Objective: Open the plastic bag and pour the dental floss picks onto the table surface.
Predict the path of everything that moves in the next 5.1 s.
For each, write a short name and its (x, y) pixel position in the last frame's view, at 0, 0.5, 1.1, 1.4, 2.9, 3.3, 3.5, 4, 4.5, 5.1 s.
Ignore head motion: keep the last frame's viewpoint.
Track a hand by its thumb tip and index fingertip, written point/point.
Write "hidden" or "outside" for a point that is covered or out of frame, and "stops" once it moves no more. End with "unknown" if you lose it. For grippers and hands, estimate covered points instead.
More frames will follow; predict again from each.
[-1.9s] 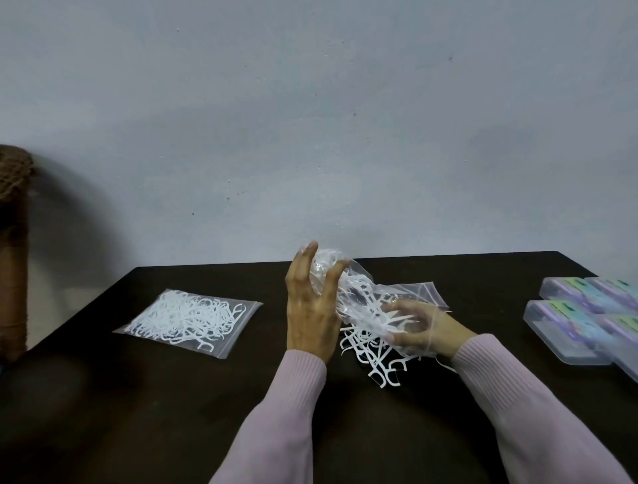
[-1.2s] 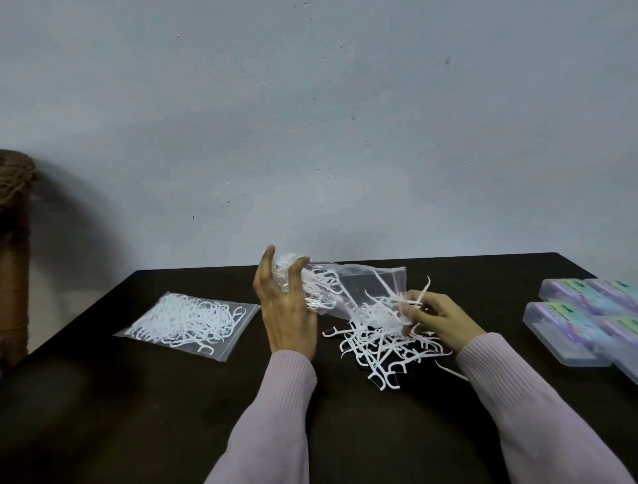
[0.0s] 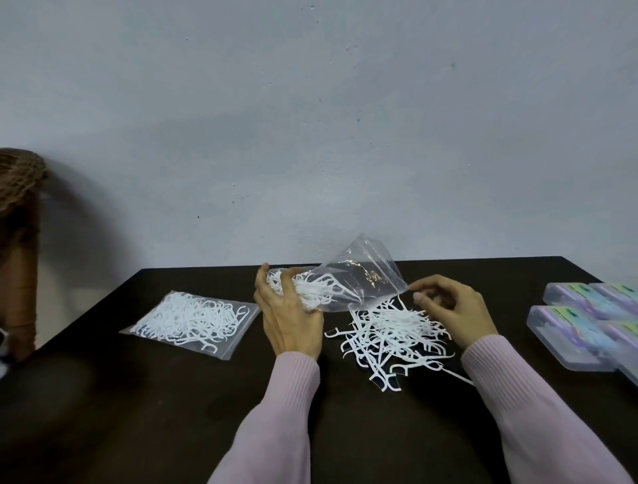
clear zip plastic bag: (341, 280) (350, 284) (365, 286) (368, 291) (387, 305) (387, 308) (379, 305) (362, 294) (322, 276) (307, 270)
left hand: (314, 305)/(296, 274) (326, 304)/(275, 264) (341, 307)/(299, 260) (351, 315)/(295, 255) (351, 323)/(349, 253) (351, 332)/(347, 254) (348, 323)/(336, 251) (327, 310)/(329, 251) (303, 299)/(284, 252) (296, 293)/(269, 255)
right hand: (413, 294)/(410, 290) (415, 307)/(407, 297) (409, 300)/(404, 282) (412, 303)/(403, 291) (371, 331)/(373, 306) (373, 349)/(373, 331) (378, 320)/(381, 326) (395, 305)/(388, 311) (408, 305)/(407, 318) (407, 307)/(404, 298)

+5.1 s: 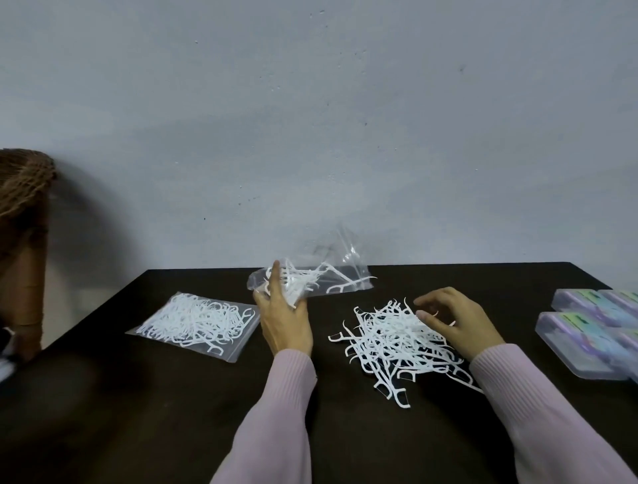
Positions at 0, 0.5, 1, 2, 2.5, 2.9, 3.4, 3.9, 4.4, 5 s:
clear zip plastic bag: (314, 272) (383, 298) (391, 309) (362, 291) (322, 278) (320, 274) (375, 293) (389, 300) (386, 300) (364, 289)
left hand: (302, 296)/(276, 257) (348, 314)/(345, 249) (357, 318)/(351, 254) (337, 306)/(329, 258) (303, 303)/(286, 263) (305, 299)/(287, 267) (347, 317)/(342, 264) (326, 319)/(349, 254) (325, 315)/(350, 250) (311, 317)/(317, 246)
right hand: (414, 311)/(411, 302) (394, 320)/(390, 284) (387, 338)/(390, 311) (409, 309)/(405, 302) (417, 319)/(419, 309) (414, 316)/(411, 312) (418, 307)/(426, 289) (401, 316)/(394, 309) (389, 321)/(391, 294) (405, 315)/(403, 322)

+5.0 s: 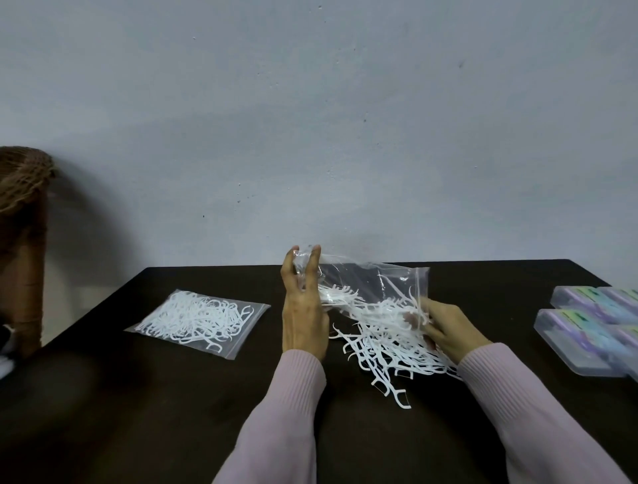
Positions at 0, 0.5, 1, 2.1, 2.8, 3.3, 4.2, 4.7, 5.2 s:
clear zip plastic bag: (362, 286) (334, 274) (325, 273) (364, 276) (362, 275) (365, 286) (331, 272) (317, 270) (338, 269)
left hand: (309, 315)/(315, 243) (294, 310)/(284, 244) (289, 308)/(269, 245) (331, 299)/(307, 278) (317, 273)/(311, 261) (343, 283)/(342, 265) (306, 276)/(306, 261) (294, 273)/(294, 258) (311, 269)/(312, 248)
right hand: (403, 313)/(401, 320) (420, 296)/(427, 307) (406, 329)/(402, 309) (425, 291)/(413, 280) (402, 316)/(392, 295) (392, 336)/(389, 300) (405, 309)/(405, 301) (404, 322)/(399, 306) (387, 310)/(383, 297)

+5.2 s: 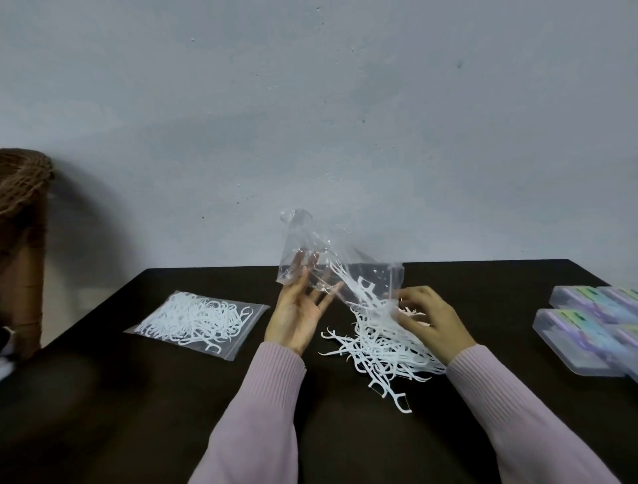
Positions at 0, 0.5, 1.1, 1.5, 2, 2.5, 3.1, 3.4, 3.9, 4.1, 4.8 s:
clear zip plastic bag: (337, 269) (354, 272) (310, 258) (341, 269) (386, 276) (391, 291) (351, 318) (249, 341) (15, 443) outside outside
left hand: (310, 270)/(311, 248) (340, 275)/(338, 247) (287, 264)/(287, 245) (322, 276)/(323, 261) (321, 290)/(326, 288) (334, 308)/(333, 267) (306, 349)/(299, 284) (216, 374)/(220, 287) outside/(13, 362) (6, 419)/(14, 378) (90, 400)/(94, 366)
right hand: (386, 310)/(383, 297) (375, 330)/(380, 316) (396, 327)/(389, 314) (377, 313)/(386, 290) (439, 277)/(441, 282) (452, 297)/(435, 273) (423, 312)/(413, 273) (348, 315)/(341, 276) (179, 385)/(186, 348) (151, 372)/(153, 341) (121, 395)/(140, 369)

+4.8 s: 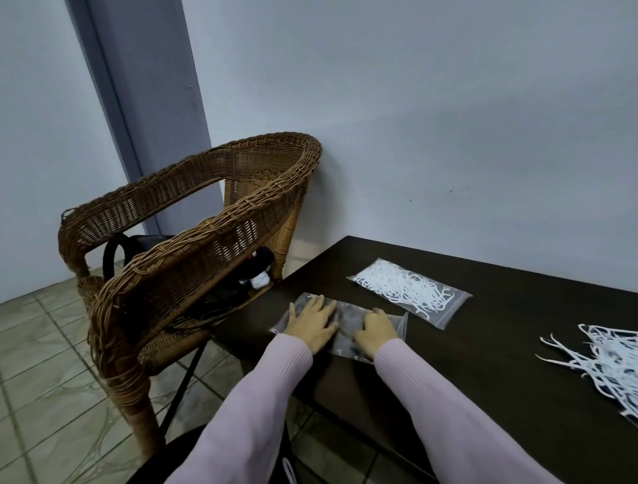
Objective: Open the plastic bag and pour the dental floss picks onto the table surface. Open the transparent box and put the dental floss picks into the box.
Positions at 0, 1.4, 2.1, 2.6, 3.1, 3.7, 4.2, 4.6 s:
clear zip plastic bag: (341, 326) (485, 347) stops
left hand: (335, 317)/(334, 295) outside outside outside outside outside outside outside
right hand: (357, 322)/(364, 309) outside outside outside outside outside outside outside

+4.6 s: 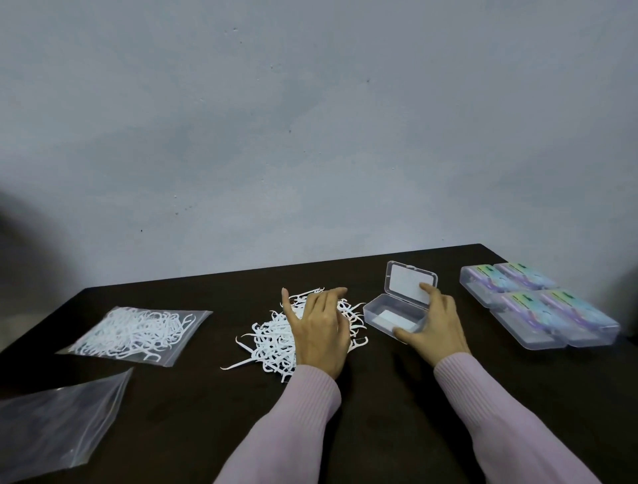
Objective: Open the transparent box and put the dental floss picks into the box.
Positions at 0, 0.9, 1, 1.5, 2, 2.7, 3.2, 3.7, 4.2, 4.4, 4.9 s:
pile of white floss picks: (286, 337) (301, 337) (300, 338) (297, 331) stops
small bunch of white floss picks: hidden hidden hidden hidden (326, 320) (346, 285) (351, 282) (394, 280) (394, 322) stops
small bunch of white floss picks: hidden hidden hidden hidden (280, 324) (259, 299) (252, 296) (314, 279) (376, 277) (393, 288) (391, 314)
left hand: (343, 319)/(348, 295) (275, 345)/(278, 331) (274, 357)/(277, 333) (280, 343)/(287, 327) (274, 327)/(276, 322) (263, 316)/(261, 311) (256, 314)/(256, 309) (313, 289)/(315, 286) (369, 281)/(369, 279) (383, 289)/(384, 286) (383, 297)/(396, 296)
right hand: (390, 329)/(418, 282) (319, 348)/(317, 307) (317, 344)/(313, 307) (331, 360)/(323, 342) (331, 329)/(327, 321) (343, 295)/(348, 281) (350, 288)/(357, 274) (396, 285)/(401, 270) (403, 303)/(406, 291) (415, 304)/(415, 289) (407, 307)/(409, 288)

